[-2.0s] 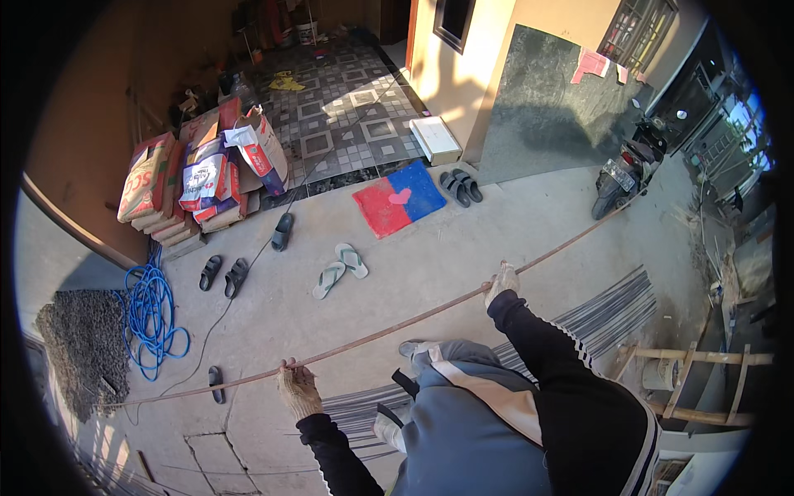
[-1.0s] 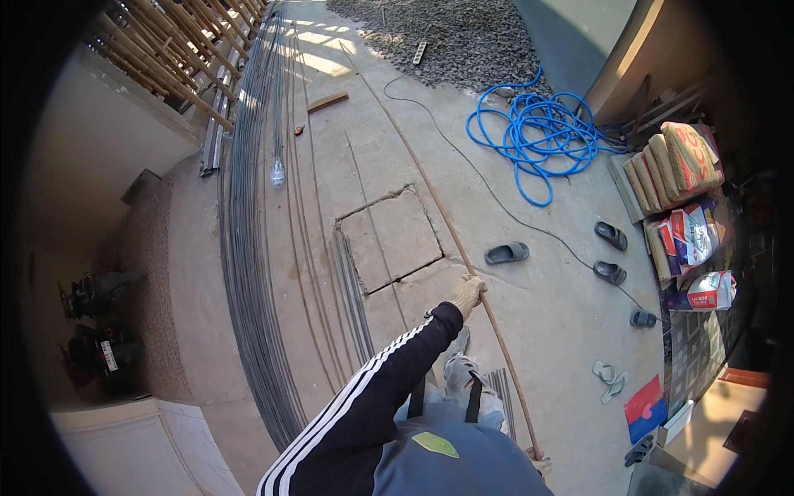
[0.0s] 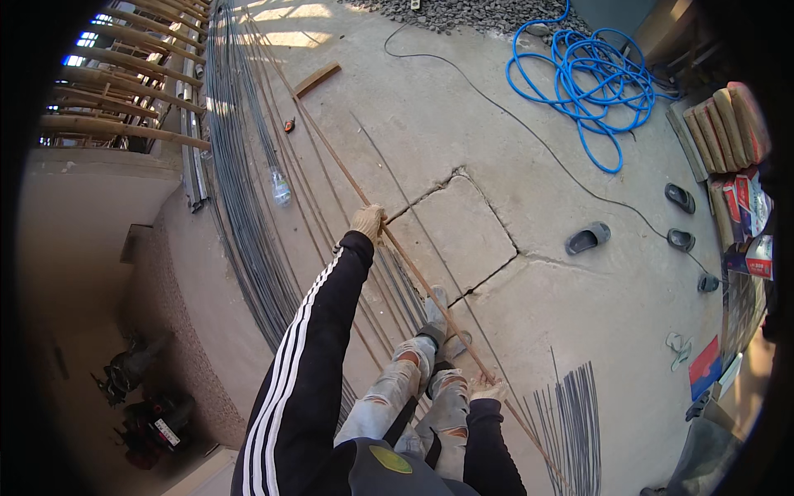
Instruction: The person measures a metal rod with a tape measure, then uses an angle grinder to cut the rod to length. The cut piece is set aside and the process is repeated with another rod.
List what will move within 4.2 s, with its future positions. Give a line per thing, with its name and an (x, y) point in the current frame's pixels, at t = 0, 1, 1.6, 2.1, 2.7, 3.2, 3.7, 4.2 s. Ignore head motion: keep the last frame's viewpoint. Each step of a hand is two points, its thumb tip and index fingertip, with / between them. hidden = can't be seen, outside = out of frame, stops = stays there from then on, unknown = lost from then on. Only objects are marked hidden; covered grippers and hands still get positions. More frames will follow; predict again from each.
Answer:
long rusty rebar rod: (392, 241) (424, 225) (354, 128) stops
left hand: (381, 209)/(381, 215) (334, 429)/(328, 428) (344, 366)/(345, 369) (355, 200)/(356, 206) (335, 116)/(340, 124) (291, 84)/(294, 94) (313, 84)/(315, 98) (290, 117)/(280, 123)
right hand: (505, 379)/(493, 375) (459, 266)/(453, 263) (559, 330)/(557, 335) (583, 202)/(582, 207) outside outside (295, 60)/(294, 63) (282, 117)/(281, 120)

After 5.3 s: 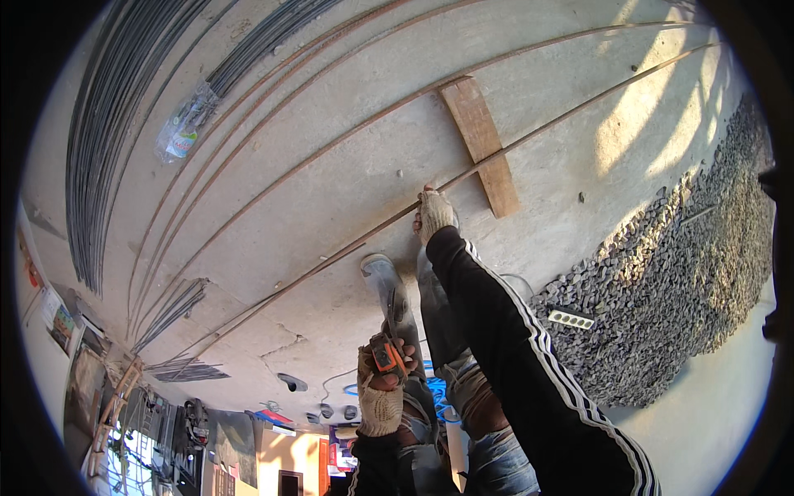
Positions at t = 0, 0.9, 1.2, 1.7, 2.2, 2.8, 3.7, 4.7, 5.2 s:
long rusty rebar rod: (399, 216) (378, 195) stops
orange and black tape measure: (385, 355) (376, 454) (420, 483) hidden hidden hidden hidden hidden hidden
left hand: (391, 375)/(382, 342) (388, 473)/(386, 453) outside/(427, 484) unknown
right hand: (436, 184)/(425, 193) (507, 399)/(498, 383) (534, 428)/(517, 413) unknown

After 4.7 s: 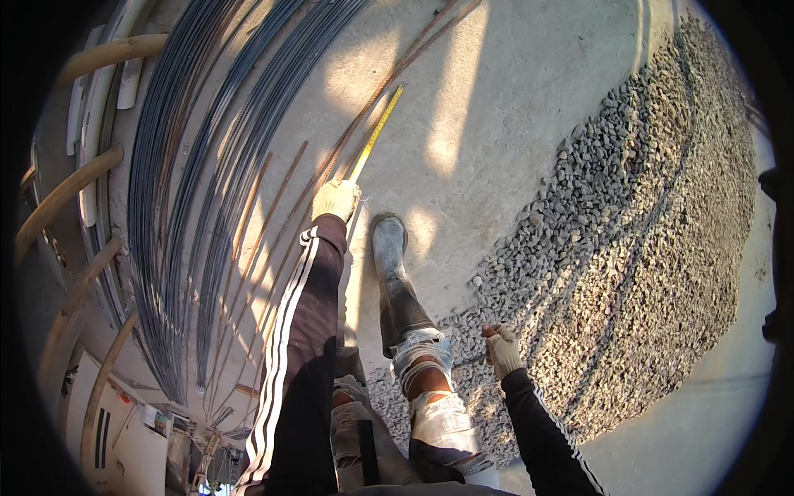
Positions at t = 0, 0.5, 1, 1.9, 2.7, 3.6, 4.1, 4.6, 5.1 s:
orange and black tape measure: (344, 195) (339, 199) (337, 201) (263, 314) (260, 413) (267, 441) (265, 445) (253, 425) (251, 407)
left hand: (348, 183)/(349, 194) (344, 190)/(344, 198) (345, 190)/(344, 201) (267, 310)/(270, 312) (260, 416)/(262, 411) (270, 444)/(270, 441) (265, 444)/(267, 445) (253, 425)/(255, 425) (250, 405)/(253, 407)
right hand: (486, 326)/(484, 336) (474, 327)/(475, 337) (484, 328)/(486, 337) (487, 415)/(486, 410) (427, 475)/(428, 476) (346, 471)/(347, 470) (360, 469)/(360, 469) (326, 471)/(328, 473) (303, 446)/(305, 447)

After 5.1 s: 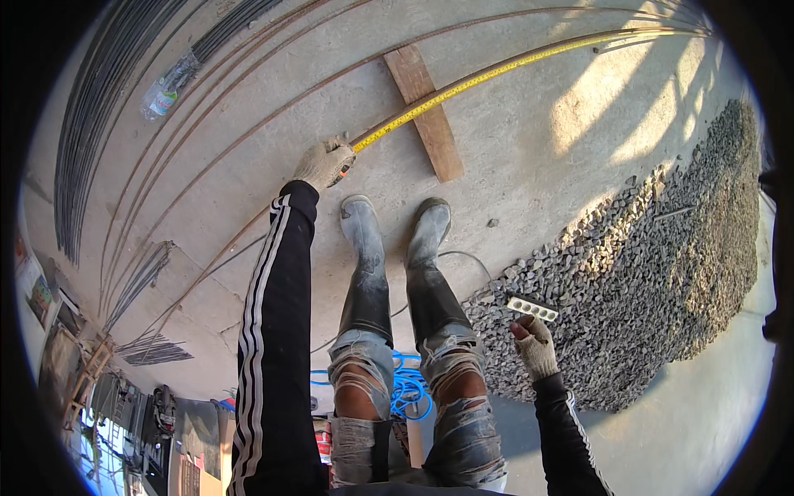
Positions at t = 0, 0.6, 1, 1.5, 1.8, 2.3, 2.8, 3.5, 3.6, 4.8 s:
orange and black tape measure: (340, 162) (310, 173) (307, 187) (285, 195) stops
left hand: (351, 149)/(348, 164) (319, 163)/(319, 169) (312, 179)/(313, 184) (285, 187)/(286, 190) stops
right hand: (514, 327)/(514, 332) (458, 242)/(450, 237) (450, 248)/(442, 243) (374, 236)/(376, 236) (356, 203)/(359, 204) (357, 160)/(358, 158) (353, 152)/(356, 148) stops

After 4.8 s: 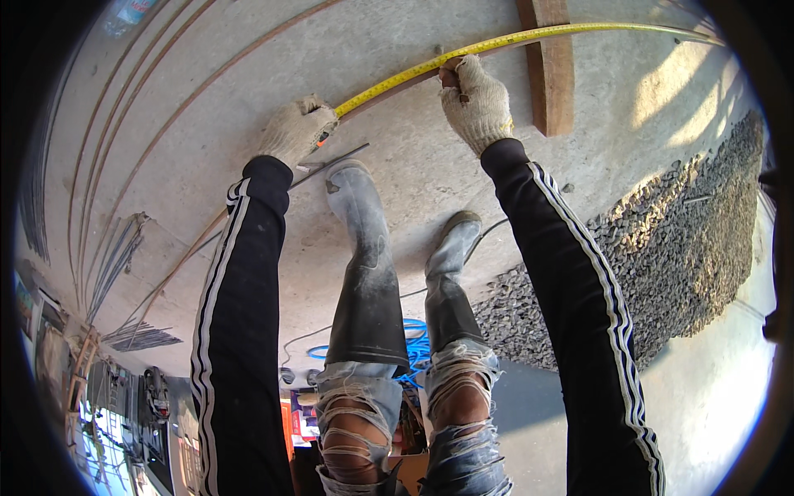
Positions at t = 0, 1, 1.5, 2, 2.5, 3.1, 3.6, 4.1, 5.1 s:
orange and black tape measure: (324, 129) (320, 129) (323, 129) (325, 129) (321, 131) (318, 132) (311, 142) (397, 418) outside
left hand: (332, 114)/(329, 122) (330, 116)/(327, 122) (329, 115)/(327, 122) (329, 114)/(326, 120) (330, 116)/(328, 124) (327, 116)/(326, 125) (321, 126)/(319, 136) (438, 405)/(425, 395) (654, 458)/(632, 457)
right hand: (448, 74)/(453, 71) (479, 135)/(482, 128) (454, 75)/(454, 70) (447, 77)/(450, 70) (500, 179)/(506, 174) (496, 325)/(497, 323) (495, 348)/(496, 345) (504, 426)/(500, 422) outside

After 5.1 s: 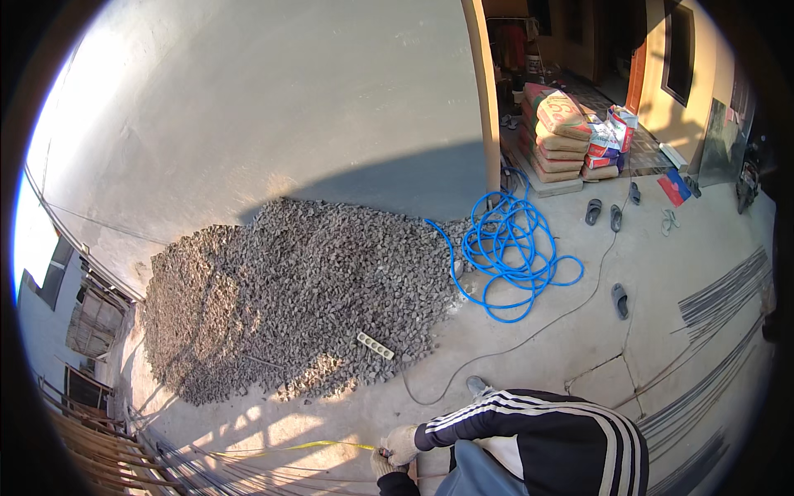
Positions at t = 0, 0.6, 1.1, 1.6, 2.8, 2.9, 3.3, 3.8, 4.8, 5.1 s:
orange and black tape measure: (386, 451) (410, 441) (530, 368) (526, 383) (651, 310) (641, 323) (660, 318) (615, 232) (572, 125) (553, 108)
left hand: (377, 445)/(388, 438) (369, 446)/(372, 444) (393, 422)/(397, 419) (443, 401)/(446, 396) (458, 352)/(462, 352) (492, 330)/(494, 330) (532, 259)/(531, 259) (601, 223)/(602, 227) (557, 219)/(556, 225) (581, 212)/(580, 219)
right hand: (395, 459)/(393, 451) (399, 442)/(407, 440) (526, 381)/(527, 365) (527, 389)/(532, 372) (660, 322)/(660, 316) (648, 332)/(649, 326) (657, 335)/(660, 334) (619, 235)/(619, 235) (574, 124)/(574, 127) (557, 114)/(555, 111)

